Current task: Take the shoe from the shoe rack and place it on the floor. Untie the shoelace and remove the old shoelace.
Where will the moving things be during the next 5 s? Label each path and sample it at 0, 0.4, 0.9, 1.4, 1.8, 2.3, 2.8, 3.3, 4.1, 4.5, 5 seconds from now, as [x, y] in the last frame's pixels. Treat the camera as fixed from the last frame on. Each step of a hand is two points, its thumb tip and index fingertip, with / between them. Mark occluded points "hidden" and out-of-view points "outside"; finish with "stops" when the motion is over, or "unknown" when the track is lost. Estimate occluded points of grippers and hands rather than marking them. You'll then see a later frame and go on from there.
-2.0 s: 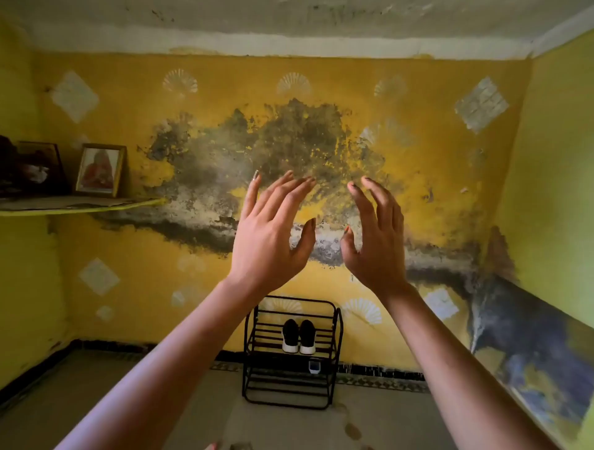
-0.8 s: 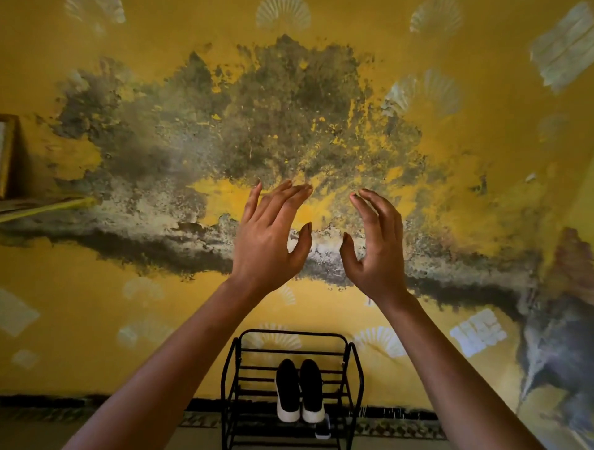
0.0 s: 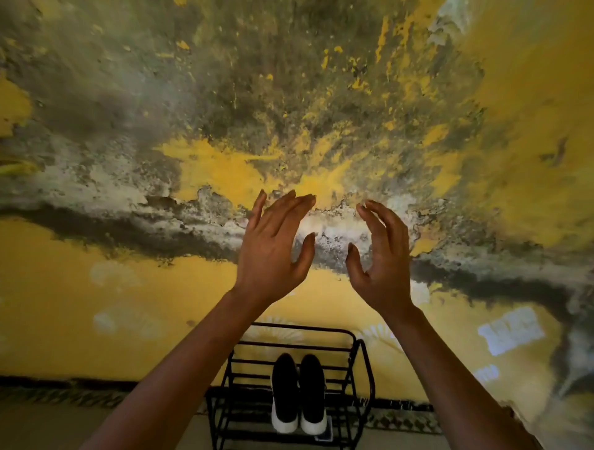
black sneaker with white sole: [285, 392] [285, 392] [285, 392] [285, 392] [290, 401] [286, 400] outside outside outside outside outside
black sneaker with white sole: [313, 393] [313, 393] [313, 393] [313, 393] [310, 396] [312, 397] outside outside outside outside outside
left hand: [311, 227]/[310, 196] [301, 344]/[301, 319] outside/[296, 433] outside [291, 422]/[287, 400] [283, 423]/[284, 407] outside outside outside outside outside
right hand: [354, 240]/[361, 202] [335, 359]/[339, 335] outside/[323, 448] outside [309, 425]/[310, 406] [313, 421]/[308, 405] outside outside outside outside outside

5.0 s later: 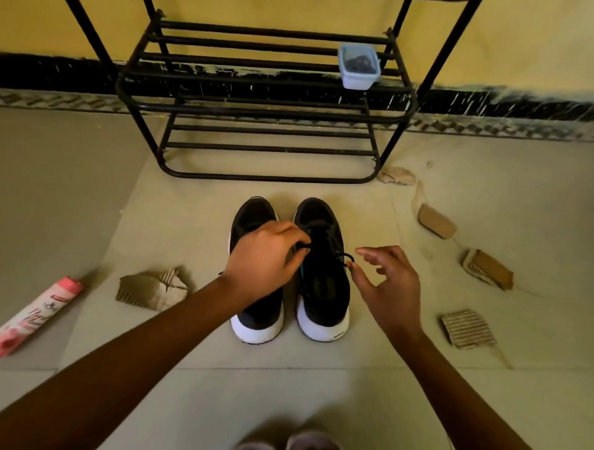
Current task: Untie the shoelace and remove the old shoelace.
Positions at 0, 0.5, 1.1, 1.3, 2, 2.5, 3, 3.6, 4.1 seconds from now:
left hand: [306, 248]/[308, 240] [320, 263]/[313, 251] [315, 237]/[322, 241] [298, 208]/[309, 217] [322, 256]/[320, 242] [325, 249]/[329, 254] [325, 265]/[321, 242] [325, 260]/[326, 243] [331, 252]/[333, 262]
right hand: [350, 263]/[357, 249] [334, 279]/[342, 267] [342, 277]/[337, 254] [343, 278]/[336, 255] [329, 267]/[333, 246] [328, 263]/[326, 251] [332, 262]/[331, 259] [331, 265]/[347, 244] [326, 275]/[329, 255]

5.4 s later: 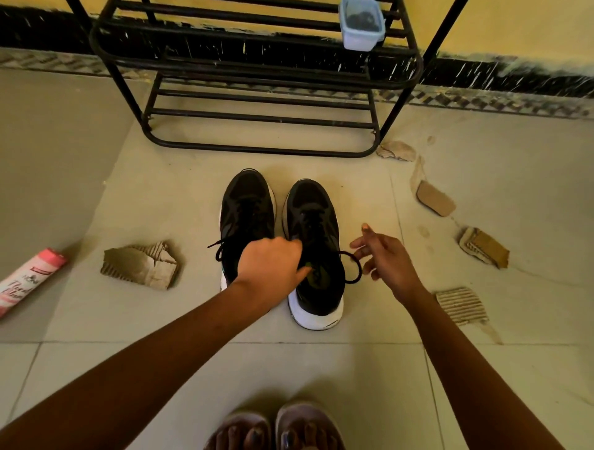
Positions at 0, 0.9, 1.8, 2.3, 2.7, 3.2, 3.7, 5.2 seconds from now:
black shoelace: [330, 243] [325, 234] [329, 228] [344, 227] [352, 231] [324, 239] [321, 239] [312, 232]
left hand: [315, 256]/[298, 244] [308, 256]/[296, 248] [306, 256]/[297, 252] [304, 255]/[294, 256] [307, 257]/[294, 255] [311, 233]/[311, 232] [311, 226]/[307, 230] [277, 204]/[283, 197]
right hand: [360, 225]/[349, 248] [351, 210]/[352, 204] [345, 236]/[334, 212] [355, 200]/[367, 219] [429, 199]/[429, 193] [324, 268]/[339, 252] [327, 266]/[336, 252] [329, 267]/[335, 256]

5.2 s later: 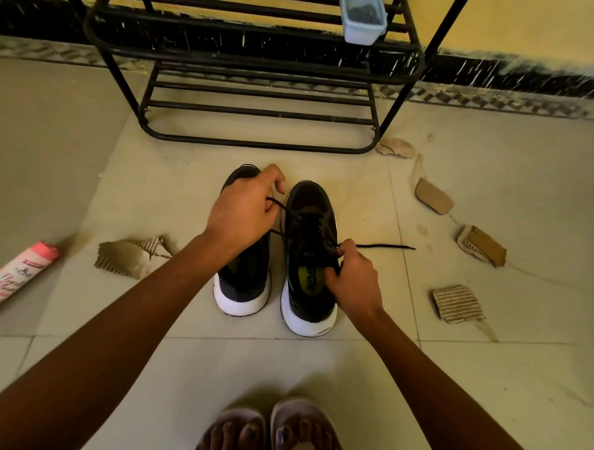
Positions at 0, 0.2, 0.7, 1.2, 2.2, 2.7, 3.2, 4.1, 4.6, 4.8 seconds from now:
black shoelace: [310, 228] [309, 227] [312, 231] [316, 228] [343, 229] [339, 235] [324, 241] [316, 237] [307, 225] [303, 221]
left hand: [276, 200]/[282, 192] [282, 186]/[286, 192] [291, 228]/[287, 197] [306, 261]/[295, 256] [290, 263]/[284, 270] [314, 253]/[292, 266] [311, 233]/[308, 234] [297, 233]/[299, 217] [256, 165]/[254, 165] [227, 153]/[220, 144]
right hand: [328, 264]/[333, 253] [328, 264]/[335, 253] [322, 253]/[333, 246] [324, 238]/[322, 226] [369, 202]/[368, 206] [380, 246]/[376, 220] [326, 274]/[338, 258] [327, 272]/[335, 259] [330, 273]/[339, 259] [329, 275]/[340, 260]

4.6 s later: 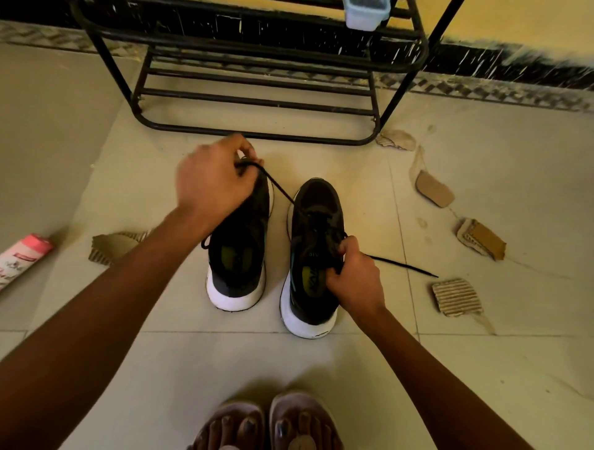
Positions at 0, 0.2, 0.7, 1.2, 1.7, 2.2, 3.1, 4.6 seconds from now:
black shoelace: [306, 218] [303, 213] [320, 223] [317, 224] [323, 229] [323, 231] [331, 226] [331, 237]
left hand: [254, 156]/[253, 155] [225, 143]/[218, 133] [319, 256]/[303, 231] [294, 249]/[296, 230] [290, 257]/[296, 250] [290, 258]/[296, 248] [293, 256]/[296, 249] [315, 227]/[299, 234]
right hand: [330, 266]/[338, 253] [329, 268]/[339, 254] [329, 233]/[331, 221] [331, 223]/[336, 213] [340, 236]/[335, 223] [334, 235]/[333, 224] [361, 221]/[370, 216] [320, 277]/[333, 250]

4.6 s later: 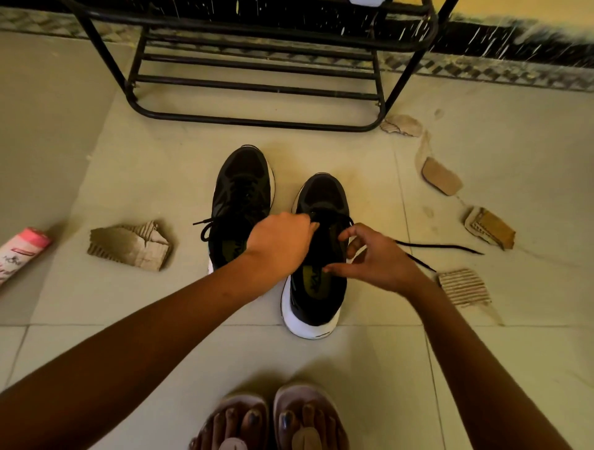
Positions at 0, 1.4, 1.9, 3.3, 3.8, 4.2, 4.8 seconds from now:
black shoelace: [334, 227] [323, 222] [321, 218] [324, 224] [321, 219] [325, 220] [335, 220]
left hand: [317, 218]/[301, 224] [292, 195]/[297, 189] [306, 197]/[311, 171] [321, 232]/[307, 220] [295, 249]/[299, 238] [295, 251]/[299, 244] [294, 253]/[298, 248]
right hand: [324, 268]/[337, 241] [326, 258]/[335, 239] [330, 259]/[338, 240] [335, 233]/[341, 224] [333, 222]/[337, 208] [342, 217]/[349, 204] [359, 208]/[353, 203]

